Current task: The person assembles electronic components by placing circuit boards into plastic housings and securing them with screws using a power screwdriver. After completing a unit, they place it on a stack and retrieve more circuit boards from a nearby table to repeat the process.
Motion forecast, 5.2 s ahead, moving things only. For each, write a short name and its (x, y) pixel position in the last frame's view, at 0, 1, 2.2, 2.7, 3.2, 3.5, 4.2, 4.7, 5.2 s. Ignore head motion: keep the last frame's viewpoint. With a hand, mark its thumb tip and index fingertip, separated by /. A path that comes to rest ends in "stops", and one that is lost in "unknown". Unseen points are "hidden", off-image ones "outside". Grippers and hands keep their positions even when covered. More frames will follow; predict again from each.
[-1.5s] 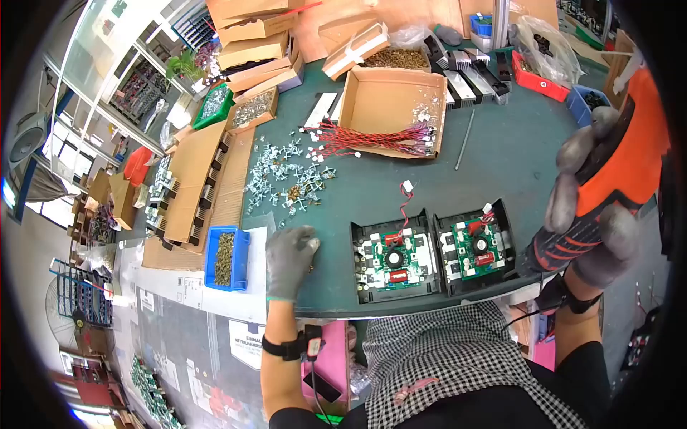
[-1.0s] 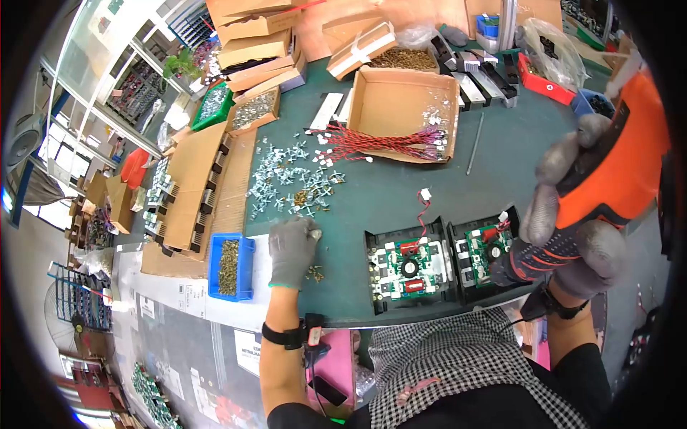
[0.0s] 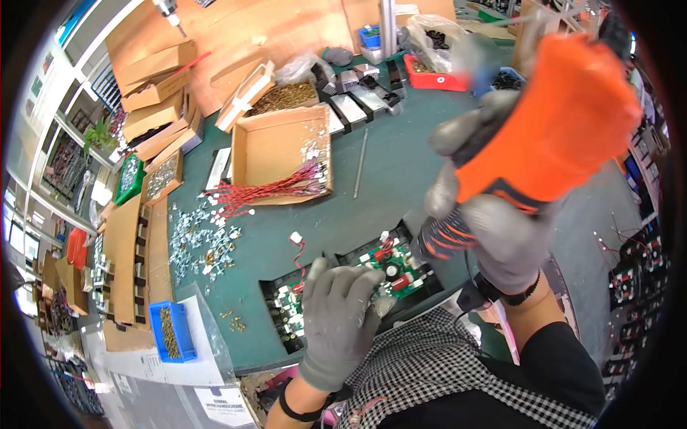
orange and black power screwdriver: (526, 156) (459, 153) (496, 134) (536, 201) (505, 243) (492, 248) (474, 237) (473, 222) (468, 235)
left hand: (392, 298)/(378, 272) (397, 304)/(397, 282) (290, 294)/(297, 285) (315, 313)/(330, 297) (307, 297)/(339, 292) (309, 296)/(340, 293) (304, 289)/(336, 299) (308, 295)/(336, 294) (305, 294)/(344, 303)
right hand: (458, 196)/(469, 95) (412, 190)/(417, 138) (381, 252)/(402, 117) (379, 275)/(444, 138) (454, 318)/(481, 113) (425, 318)/(457, 127) (421, 298)/(437, 118) (437, 288)/(438, 103) (401, 289)/(420, 127)

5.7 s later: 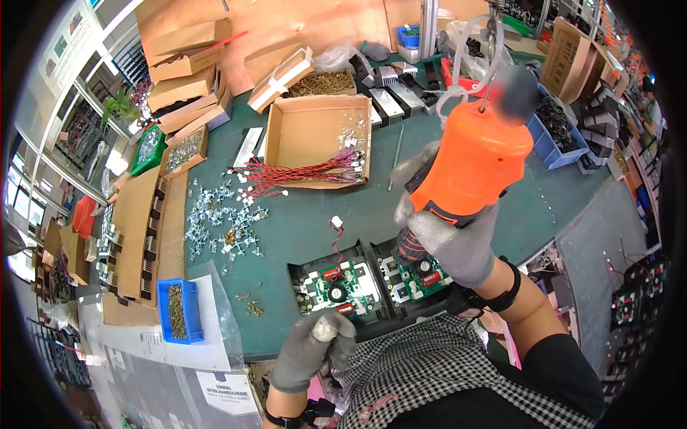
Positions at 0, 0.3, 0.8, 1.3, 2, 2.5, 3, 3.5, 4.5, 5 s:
orange and black power screwdriver: (464, 174) (437, 172) (456, 165) (477, 191) (470, 215) (459, 218) (407, 166) (373, 168) (365, 169) (347, 170)
left hand: (329, 317)/(348, 332) (254, 303)/(282, 315) (261, 257)/(262, 248) (255, 259)/(255, 247) (316, 292)/(305, 284) (336, 300)/(323, 294) (358, 320)/(323, 267) (358, 317)/(326, 265) (354, 317)/(330, 269) (348, 313)/(337, 261)
right hand: (413, 218)/(422, 151) (386, 215)/(392, 154) (402, 208)/(413, 123) (413, 255)/(425, 128) (404, 278)/(421, 119) (377, 270)/(403, 142) (350, 218)/(361, 150) (325, 225)/(332, 162) (318, 229)/(329, 168) (315, 228)/(323, 177)

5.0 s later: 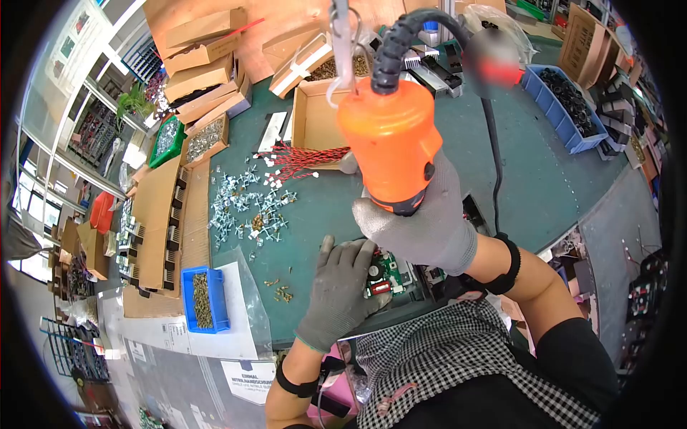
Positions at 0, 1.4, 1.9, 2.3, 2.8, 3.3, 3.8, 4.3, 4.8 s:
orange and black power screwdriver: (392, 145) (484, 129) (489, 137) (484, 139) (489, 132) (489, 135) (461, 185) (435, 205) (432, 201)
left hand: (382, 296)/(372, 242) (273, 226)/(270, 217) (275, 227)/(271, 216) (269, 219)/(263, 200) (231, 191)/(223, 179) (268, 235)/(267, 225) (315, 286)/(330, 269) (304, 291)/(325, 279) (298, 289)/(324, 281)
right hand: (359, 204)/(367, 152) (432, 181)/(437, 91) (433, 195)/(438, 108) (430, 192)/(440, 110) (440, 183)/(445, 105) (437, 186)/(445, 98) (427, 267)/(381, 141) (391, 294)/(341, 219) (347, 285)/(316, 241)

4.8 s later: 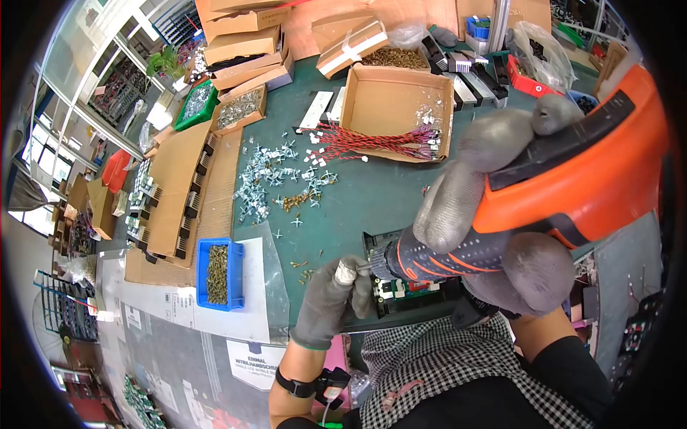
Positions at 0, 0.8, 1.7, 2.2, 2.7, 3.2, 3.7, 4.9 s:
orange and black power screwdriver: (542, 195) (412, 141) (523, 147) (585, 170) (580, 173) (582, 184) (592, 183) (649, 201)
left hand: (347, 274)/(369, 268) (397, 302)/(397, 286) (298, 210)/(294, 210) (286, 203)/(291, 191) (273, 206)/(271, 189) (298, 234)/(291, 230) (316, 241)/(308, 235) (490, 278)/(494, 257)
right hand: (444, 270)/(426, 220) (354, 210)/(366, 145) (454, 198)/(467, 104) (534, 210)/(542, 111) (534, 215)/(542, 122) (533, 227)/(543, 130) (554, 224)/(554, 126) (621, 226)/(634, 145)

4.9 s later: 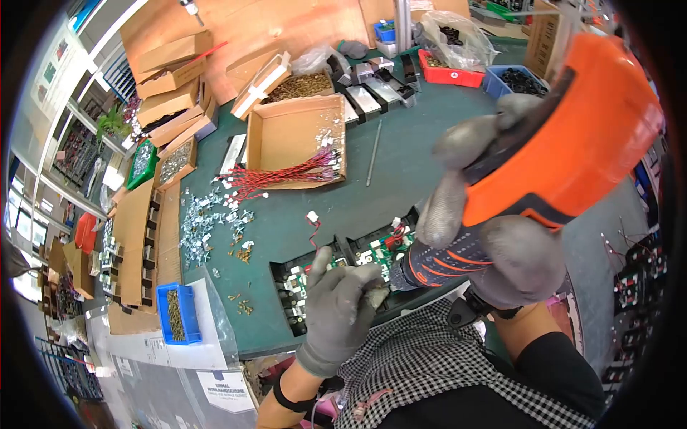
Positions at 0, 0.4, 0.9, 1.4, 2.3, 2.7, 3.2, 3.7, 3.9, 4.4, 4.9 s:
orange and black power screwdriver: (531, 172) (526, 170) (503, 177) (477, 176) (442, 185) (434, 173) (460, 155) (469, 150) (467, 143) (476, 148) (511, 122)
left hand: (383, 289)/(375, 270) (399, 292)/(399, 270) (399, 289)/(399, 270) (355, 296)/(351, 280) (319, 293)/(293, 259) (327, 284)/(306, 265) (335, 279)/(306, 259) (332, 267)/(314, 248) (342, 272)/(313, 251) (338, 277)/(314, 260) (298, 176)/(296, 164)
right hand: (463, 227)/(484, 100) (474, 204)/(488, 139) (446, 218)/(455, 161) (446, 206)/(452, 140) (410, 239)/(396, 98) (402, 221)/(398, 80) (415, 210)/(432, 71) (416, 217)/(443, 81) (397, 192)/(416, 94) (411, 208)/(437, 92) (444, 167)/(464, 84)

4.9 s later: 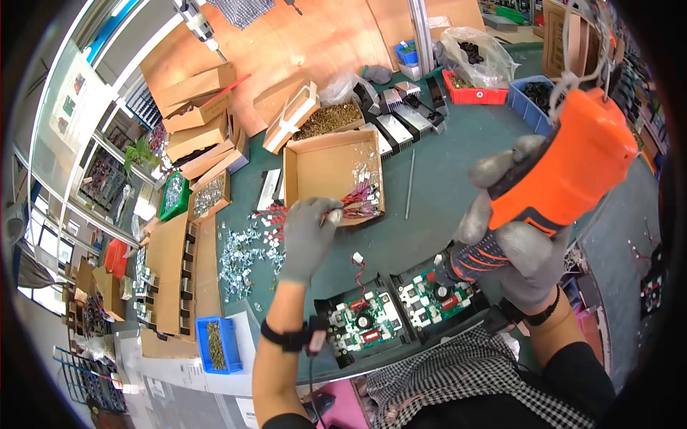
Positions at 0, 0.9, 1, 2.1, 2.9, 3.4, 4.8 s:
orange and black power screwdriver: (550, 184) (568, 178) (571, 185) (509, 255) (502, 265) (437, 275) (401, 347)
red and black twisted wire with white connector: (327, 210) (310, 142) (279, 135) (350, 274) (345, 282) (367, 292) (297, 332)
left hand: (340, 216)/(336, 204) (298, 153)/(302, 149) (283, 140)/(288, 136) (393, 288)/(394, 275) (409, 313)/(403, 291) (420, 337)/(439, 283) (350, 349)/(343, 340)
right hand: (490, 232)/(507, 142) (508, 233)/(531, 148) (504, 235)/(530, 151) (435, 299)/(457, 237) (426, 312)/(426, 278) (388, 319)/(381, 290) (391, 383)/(384, 269)

